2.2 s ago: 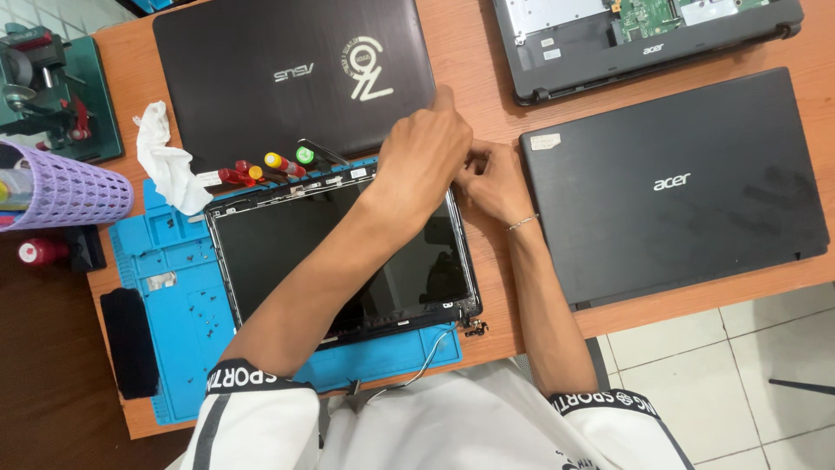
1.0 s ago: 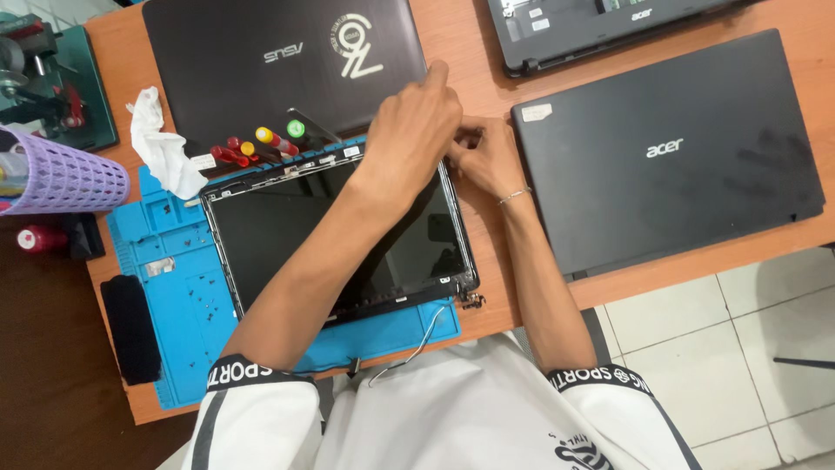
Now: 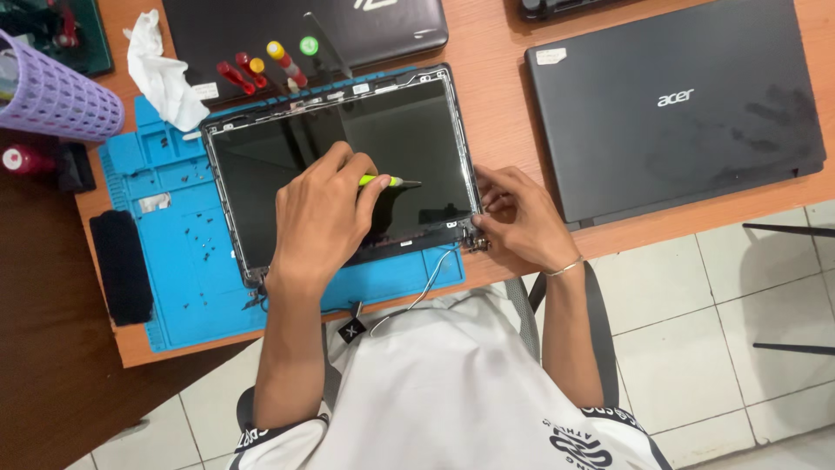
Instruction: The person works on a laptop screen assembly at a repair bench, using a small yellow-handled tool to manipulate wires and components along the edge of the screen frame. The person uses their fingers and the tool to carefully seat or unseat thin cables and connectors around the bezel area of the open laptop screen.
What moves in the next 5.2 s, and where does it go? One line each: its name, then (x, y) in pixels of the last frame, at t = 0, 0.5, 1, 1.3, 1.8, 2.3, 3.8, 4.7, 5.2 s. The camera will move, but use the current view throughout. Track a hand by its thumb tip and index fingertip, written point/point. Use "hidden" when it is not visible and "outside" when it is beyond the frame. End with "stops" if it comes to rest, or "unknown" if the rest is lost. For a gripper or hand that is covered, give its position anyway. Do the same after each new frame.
yellow-green screwdriver: (382, 181) (341, 211) (149, 302) (119, 328) (120, 309) (120, 306) (275, 223) (417, 215) (428, 217)
left hand: (383, 180)/(368, 181) (335, 208)/(326, 211) (154, 297)/(142, 302) (118, 320)/(118, 321) (112, 316)/(119, 307) (114, 313)/(117, 304) (274, 223)/(264, 215) (424, 218)/(416, 209) (441, 222)/(433, 213)
right hand: (477, 220)/(472, 167) (461, 216)/(459, 166) (294, 248)/(280, 220) (235, 265)/(220, 245) (208, 260)/(193, 249) (208, 261)/(199, 255) (366, 222)/(369, 184) (459, 218)/(464, 177) (456, 218)/(462, 175)

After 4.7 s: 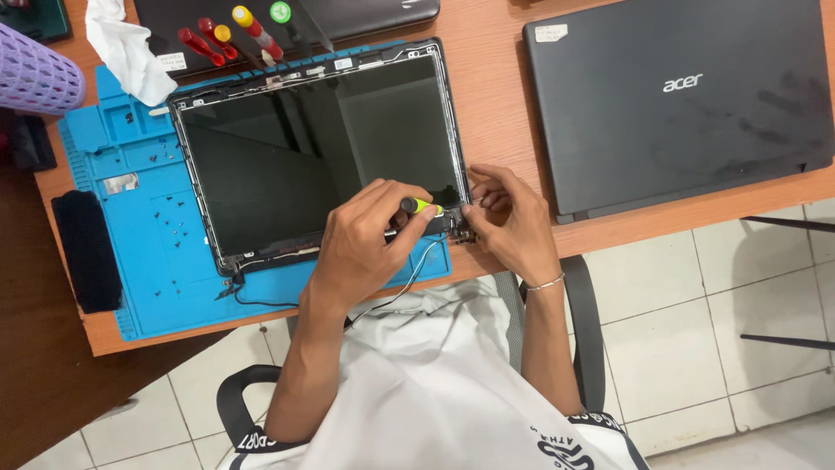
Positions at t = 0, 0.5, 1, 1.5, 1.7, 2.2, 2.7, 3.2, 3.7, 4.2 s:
yellow-green screwdriver: (423, 208) (436, 210) hidden hidden hidden hidden hidden (418, 199) (380, 218) (231, 278)
left hand: (431, 210)/(422, 201) (449, 216)/(440, 206) (429, 214)/(436, 205) (448, 207)/(436, 205) (432, 224)/(450, 205) (435, 223)/(445, 208) (417, 223)/(427, 214) (413, 215)/(421, 205) (382, 227)/(367, 221) (223, 286)/(223, 279)
right hand: (466, 209)/(473, 167) (463, 210)/(471, 165) (462, 210)/(470, 165) (461, 210)/(468, 165) (464, 206)/(469, 163) (462, 206)/(469, 164) (461, 210)/(469, 165) (476, 199)/(475, 165) (454, 207)/(449, 180) (292, 257)/(288, 241)

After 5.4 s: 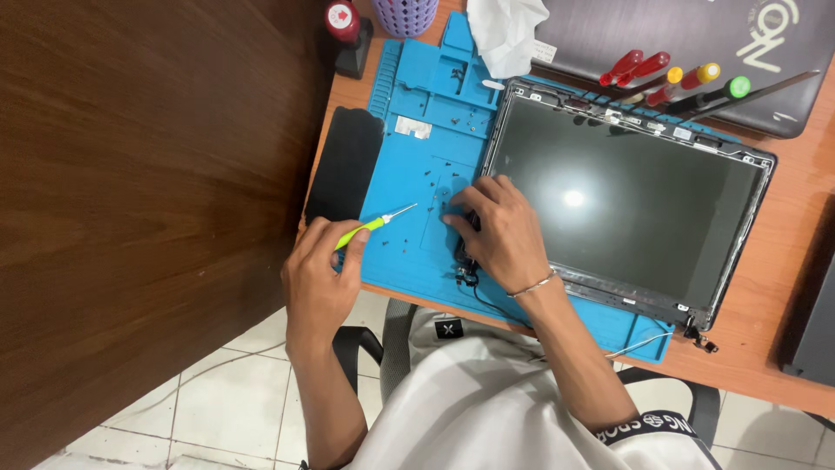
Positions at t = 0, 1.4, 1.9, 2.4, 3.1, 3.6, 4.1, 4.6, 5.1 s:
yellow-green screwdriver: (370, 226) (403, 191) (422, 197) (446, 213) (538, 237) (711, 321) hidden hidden hidden
left hand: (366, 230)/(361, 227) (397, 199)/(393, 191) (410, 205)/(408, 199) (434, 218)/(430, 212) (527, 239)/(526, 229) (702, 324)/(689, 313) (734, 335)/(715, 326) (732, 329)/(728, 326) (710, 340)/(750, 335)
right hand: (450, 220)/(460, 209) (475, 194)/(478, 173) (478, 198)/(481, 177) (500, 205)/(503, 196) (575, 246)/(577, 223) (723, 311)/(734, 291) (685, 321)/(702, 309) stops

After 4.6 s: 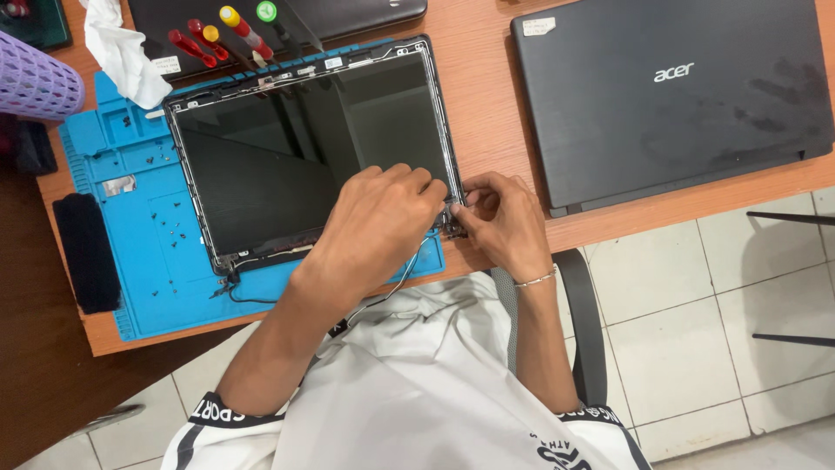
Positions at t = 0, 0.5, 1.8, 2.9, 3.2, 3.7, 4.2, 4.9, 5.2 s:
yellow-green screwdriver: hidden hidden hidden hidden (394, 202) (404, 209) (347, 214) (176, 294) (159, 298)
left hand: (428, 205)/(426, 204) (423, 224)/(442, 202) (428, 222)/(438, 200) (405, 225)/(422, 206) (391, 208)/(376, 206) (406, 217)/(384, 214) (349, 223)/(333, 215) (170, 300)/(169, 295) (154, 303)/(156, 298)
right hand: (455, 210)/(467, 192) (458, 207)/(467, 190) (459, 205)/(465, 187) (459, 202)/(465, 185) (461, 204)/(459, 187) (462, 208)/(461, 194) (418, 213)/(415, 193) (232, 263)/(237, 255) (203, 271)/(196, 256)

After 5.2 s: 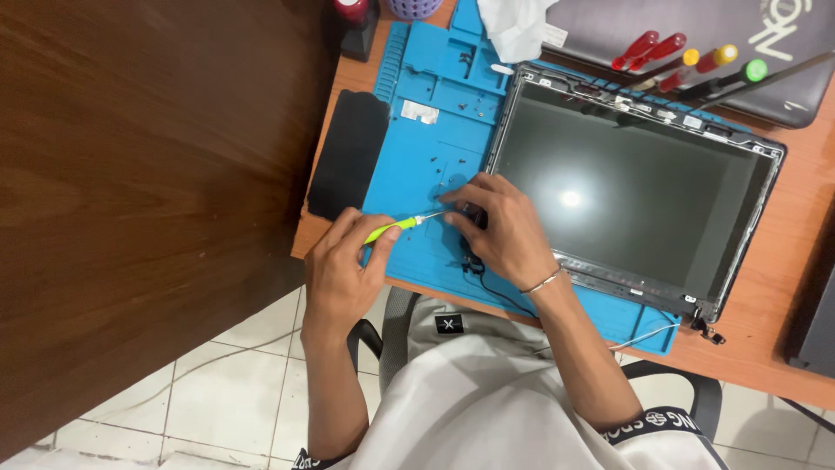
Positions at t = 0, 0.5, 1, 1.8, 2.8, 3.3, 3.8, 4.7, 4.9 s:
yellow-green screwdriver: (399, 226) (364, 222) (342, 247) (383, 224) (440, 137) (478, 128) (498, 150) (391, 146) (365, 152)
laptop screen assembly: (625, 188) (625, 188) (625, 188) (625, 188) (625, 188) (629, 195) (649, 211) (666, 213) (661, 209)
left hand: (397, 229)/(391, 223) (358, 227)/(355, 223) (336, 251)/(332, 251) (378, 229)/(374, 225) (429, 157)/(446, 175) (466, 145)/(481, 169) (487, 162)/(506, 176) (390, 163)/(403, 167) (361, 159)/(361, 152)
right hand: (447, 221)/(447, 202) (446, 205)/(438, 191) (454, 219)/(452, 197) (437, 212)/(431, 194) (541, 156)/(564, 108) (546, 147)/(587, 87) (566, 163)/(611, 104) (503, 157)/(516, 108) (486, 142)/(491, 104)

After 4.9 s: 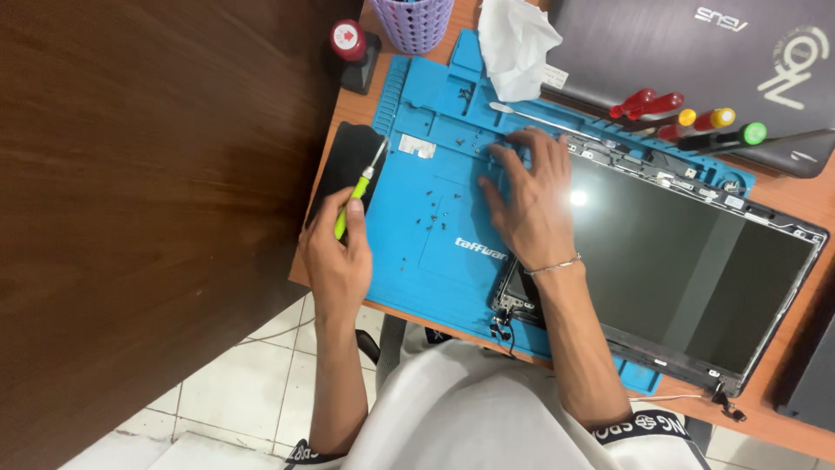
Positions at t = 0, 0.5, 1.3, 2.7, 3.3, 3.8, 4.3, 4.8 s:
yellow-green screwdriver: (360, 189) (348, 187) (400, 206) (627, 294) (551, 258) (506, 241) (564, 267) (753, 385)
laptop screen assembly: (656, 260) (651, 260) (651, 260) (651, 260) (661, 282) (646, 271) (627, 250) (639, 252)
left hand: (355, 198)/(357, 188) (346, 193)/(344, 188) (395, 221)/(394, 203) (619, 297)/(623, 287) (542, 250)/(547, 229) (493, 239)/(508, 217) (558, 256)/(542, 263) (761, 394)/(746, 376)
right hand: (483, 182)/(491, 147) (476, 170)/(476, 143) (456, 190)/(456, 164) (632, 286)/(640, 271) (740, 342)/(813, 323) (727, 344)/(789, 315) (731, 334)/(767, 305) (710, 375)/(745, 346)

